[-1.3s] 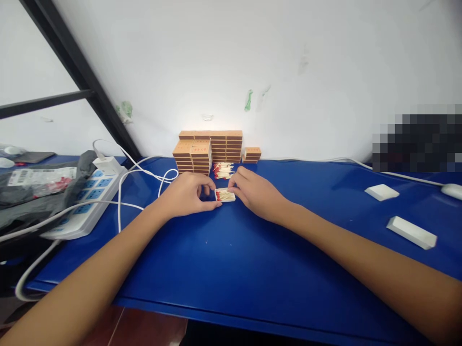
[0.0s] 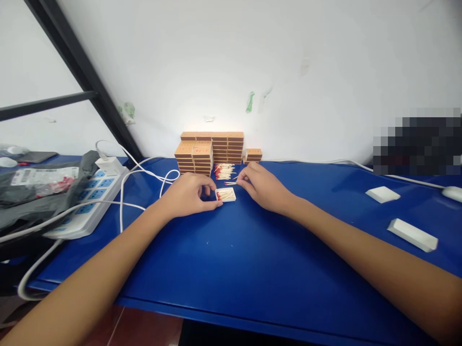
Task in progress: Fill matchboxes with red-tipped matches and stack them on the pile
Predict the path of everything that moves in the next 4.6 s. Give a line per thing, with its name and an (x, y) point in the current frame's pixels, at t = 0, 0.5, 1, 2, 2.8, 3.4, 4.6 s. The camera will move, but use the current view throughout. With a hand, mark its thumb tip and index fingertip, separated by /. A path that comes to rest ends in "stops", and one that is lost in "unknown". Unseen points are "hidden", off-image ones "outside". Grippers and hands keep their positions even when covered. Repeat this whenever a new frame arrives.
red-tipped match: hidden hidden hidden hidden (224, 180) (224, 191) hidden
right hand: (239, 181)/(239, 184) (235, 182)/(235, 183) (242, 179)/(244, 182) (232, 186)/(233, 188) (229, 184)/(224, 183) (229, 188)/(231, 191) (230, 183)/(232, 187)

